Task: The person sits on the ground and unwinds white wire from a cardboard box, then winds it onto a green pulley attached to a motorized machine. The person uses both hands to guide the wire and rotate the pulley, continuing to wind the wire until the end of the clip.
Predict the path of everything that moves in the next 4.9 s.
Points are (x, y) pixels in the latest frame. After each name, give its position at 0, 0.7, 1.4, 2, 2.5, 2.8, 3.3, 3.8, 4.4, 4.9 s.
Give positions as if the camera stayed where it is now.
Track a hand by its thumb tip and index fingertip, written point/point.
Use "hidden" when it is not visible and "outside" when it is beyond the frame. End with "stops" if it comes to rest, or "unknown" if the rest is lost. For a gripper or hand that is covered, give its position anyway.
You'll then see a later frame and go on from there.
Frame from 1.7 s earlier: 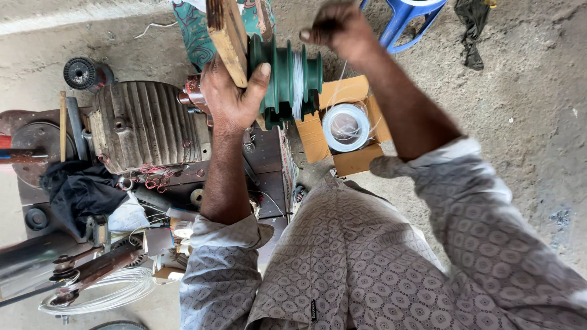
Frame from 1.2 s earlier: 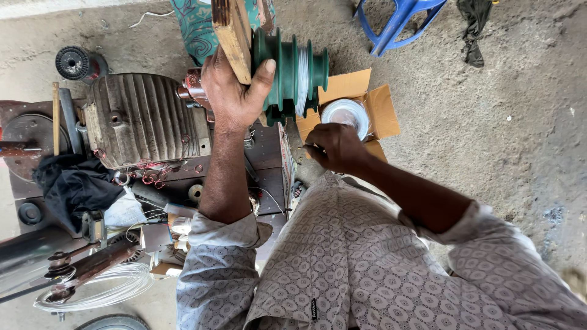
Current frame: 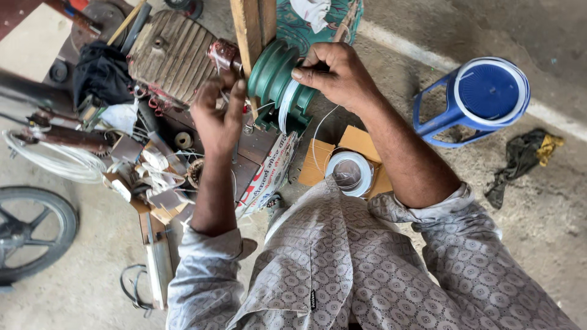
white wire: (288, 101) (291, 97) (295, 74) (298, 97) (299, 93) (290, 101) (256, 126) (277, 113) (310, 111) (312, 113)
left hand: (240, 84)/(237, 84) (326, 146)/(321, 141) (295, 92)/(284, 78) (302, 120)/(287, 109) (272, 111)/(252, 94) (266, 61)/(245, 19) (291, 41)/(291, 28) (276, 40)/(294, 12) (276, 47)/(288, 26) (276, 48)/(286, 52)
right hand: (295, 75)/(307, 74) (303, 69)/(317, 70) (308, 54)/(316, 51) (307, 72)/(318, 73) (311, 67)/(320, 70) (297, 89)/(319, 81) (258, 112)/(281, 100) (282, 85)/(311, 73) (301, 70)/(299, 65) (261, 156)/(273, 170)

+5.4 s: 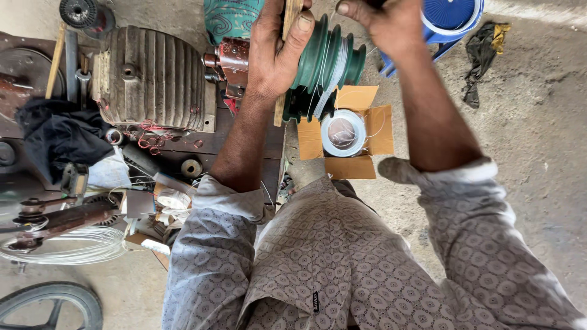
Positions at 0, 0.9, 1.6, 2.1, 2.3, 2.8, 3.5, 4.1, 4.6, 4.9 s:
white wire: (336, 75) hidden hidden (335, 77) (324, 70) (335, 77) stops
left hand: (308, 20)/(306, 3) (307, 25)/(305, 2) (306, 24)/outside (306, 28)/(305, 2) (303, 31)/outside (310, 30)/outside (308, 33)/outside stops

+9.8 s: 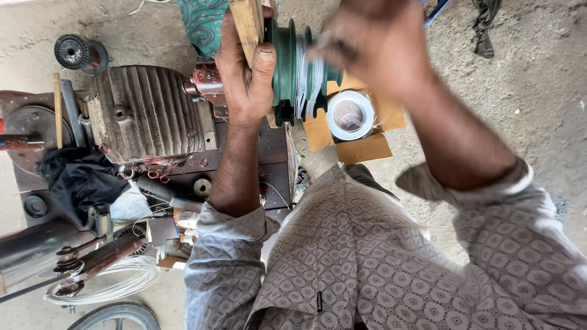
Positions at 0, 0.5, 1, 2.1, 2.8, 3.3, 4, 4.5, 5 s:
left hand: (268, 56)/(253, 2) (270, 55)/(262, 7) (269, 57)/(255, 0) (278, 53)/(262, 9) (273, 51)/(258, 11) (277, 51)/(256, 2) stops
right hand: (310, 48)/(324, 40) (294, 138)/(302, 137) (316, 16)/(309, 27) (304, 39)/(301, 42) (299, 149)/(309, 149) (296, 20)/(297, 18) unknown

